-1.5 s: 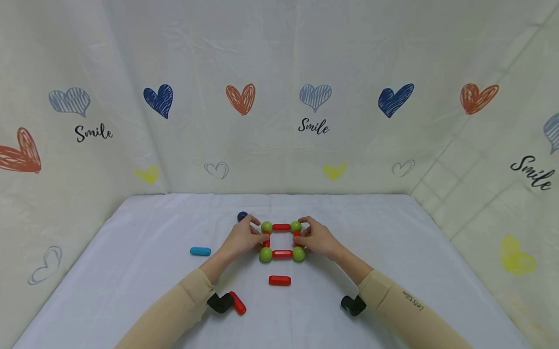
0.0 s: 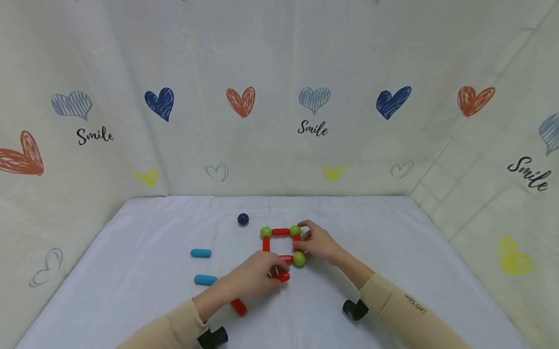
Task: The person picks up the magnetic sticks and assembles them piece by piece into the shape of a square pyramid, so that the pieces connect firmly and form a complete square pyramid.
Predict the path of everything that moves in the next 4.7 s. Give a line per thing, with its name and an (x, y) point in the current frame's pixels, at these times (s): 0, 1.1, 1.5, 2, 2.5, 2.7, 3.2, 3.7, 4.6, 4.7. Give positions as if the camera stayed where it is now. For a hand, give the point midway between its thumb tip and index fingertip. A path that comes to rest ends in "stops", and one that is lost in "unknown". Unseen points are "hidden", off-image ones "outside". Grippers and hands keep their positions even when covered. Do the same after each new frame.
red magnetic stick: (281, 276) (262, 224) (263, 223) (263, 226) (267, 226) (270, 225) (277, 222) (277, 222) (285, 225) (286, 225)
red magnetic stick: (238, 306) (238, 306) (238, 306) (238, 306) (238, 306) (238, 306) (238, 306) (236, 305) (244, 286) (246, 283)
left hand: (293, 280) (272, 224) (272, 224) (260, 224) (255, 262) (252, 279) (244, 303) (245, 306) (254, 289) (255, 285)
right hand: (303, 236) (301, 240) (301, 239) (300, 237) (304, 240) (306, 242) (310, 247) (298, 233) stops

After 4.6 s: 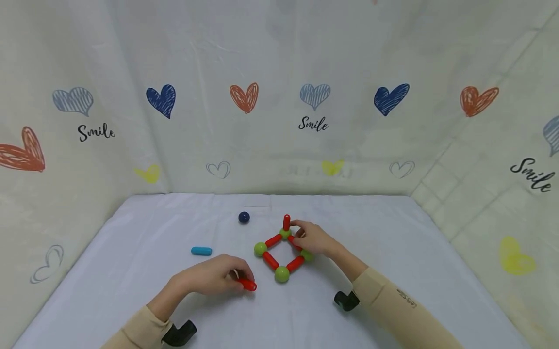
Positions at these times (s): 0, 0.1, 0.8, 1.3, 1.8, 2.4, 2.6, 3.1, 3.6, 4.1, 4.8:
red magnetic stick: (286, 223) (287, 224) (291, 225) (294, 226) (295, 228) (296, 228) (295, 228) (299, 231) (303, 234) (303, 237) (304, 250)
red magnetic stick: (246, 284) (248, 281) (251, 251) (254, 235) (259, 229) (262, 227) (262, 228) (266, 226) (273, 223) (274, 223) (287, 224)
left hand: (256, 287) (257, 283) (261, 252) (262, 236) (268, 230) (271, 228) (270, 229) (263, 235) (252, 254) (229, 272) (220, 284)
right hand: (298, 235) (299, 235) (302, 237) (301, 241) (300, 243) (300, 241) (300, 237) (302, 241) (307, 247) (307, 248) (310, 260)

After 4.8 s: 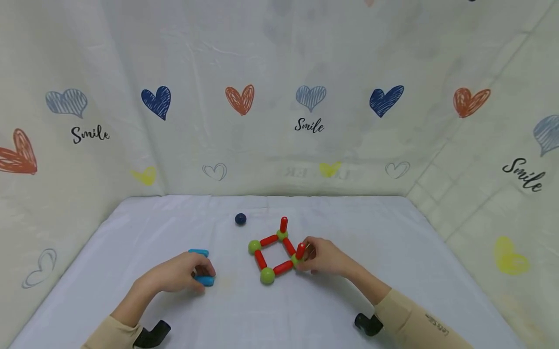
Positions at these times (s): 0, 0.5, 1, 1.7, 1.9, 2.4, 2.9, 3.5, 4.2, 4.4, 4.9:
red magnetic stick: (300, 251) (300, 250) (301, 252) (300, 256) (300, 258) (298, 261) (297, 262) (297, 261) (292, 267) (292, 268) (287, 270)
red magnetic stick: (284, 225) (283, 224) (284, 225) (289, 227) (289, 228) (291, 230) (292, 230) (292, 230) (296, 236) stops
light blue magnetic stick: (204, 280) (204, 281) (209, 280) (230, 258) (235, 249) (247, 232) (257, 230) (258, 231) (263, 230) stops
left hand: (217, 286) (216, 286) (222, 284) (241, 260) (246, 251) (258, 235) (266, 229) (267, 231) (245, 237) (236, 240) (217, 247)
right hand: (307, 261) (305, 241) (296, 239) (297, 241) (298, 242) (297, 244) (297, 245) (298, 240) (301, 246) (300, 245) (303, 249)

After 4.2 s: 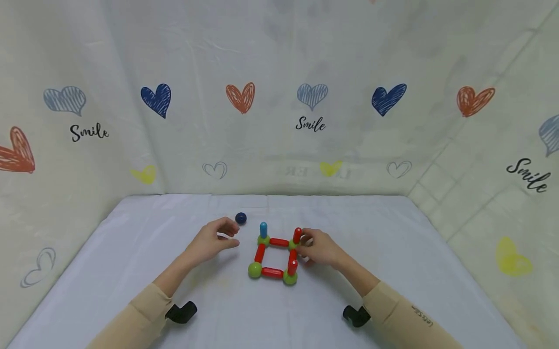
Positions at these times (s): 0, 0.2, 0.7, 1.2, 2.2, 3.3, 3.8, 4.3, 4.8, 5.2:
red magnetic stick: (293, 268) (293, 268) (287, 270) (273, 270) (269, 270) (262, 264) stops
red magnetic stick: (297, 236) (298, 236) (299, 239) (300, 249) (299, 252) (299, 261) stops
light blue magnetic stick: (264, 230) (264, 230) (267, 228) (277, 226) (278, 226) (290, 229) stops
light blue magnetic stick: (196, 253) (196, 253) (196, 253) (198, 252) (207, 249) (237, 233) (254, 230) (260, 232) stops
left hand: (245, 237) (236, 239) (217, 247) (210, 255) (221, 251) (247, 234) (263, 229) (269, 230) (261, 240) (268, 260)
right hand: (302, 246) (301, 245) (303, 249) (305, 259) (293, 239) (297, 244) (299, 246) (300, 247) (311, 255) (305, 264)

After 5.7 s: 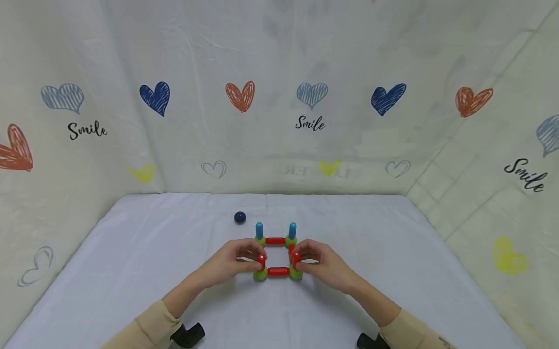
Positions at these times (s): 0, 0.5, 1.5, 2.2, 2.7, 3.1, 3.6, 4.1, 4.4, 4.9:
red magnetic stick: (261, 262) (266, 256) stops
red magnetic stick: (297, 261) (290, 255) stops
light blue magnetic stick: (293, 231) (293, 231) (293, 230) (294, 229) (290, 232) (288, 236) (287, 239) stops
light blue magnetic stick: (259, 231) (259, 231) (260, 230) (260, 227) (264, 231) (268, 236) stops
left hand: (271, 262) (278, 255) (270, 241) (270, 227) (275, 230) (279, 236) (283, 240) (281, 239) (278, 247) (281, 257)
right hand: (300, 260) (295, 256) (301, 240) (300, 227) (296, 232) (293, 237) (292, 241) (294, 240) (296, 247) (292, 254)

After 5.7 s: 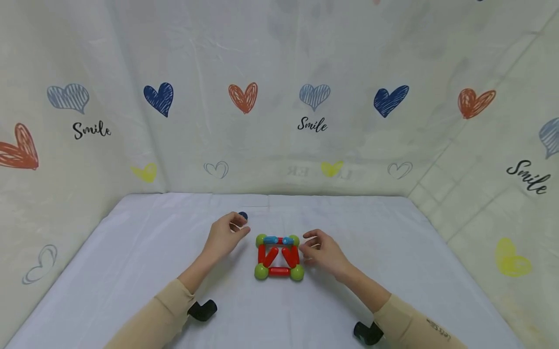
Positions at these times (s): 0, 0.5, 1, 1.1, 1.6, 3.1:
left hand: (255, 227) (253, 216) (253, 217) (253, 217) (258, 220) unknown

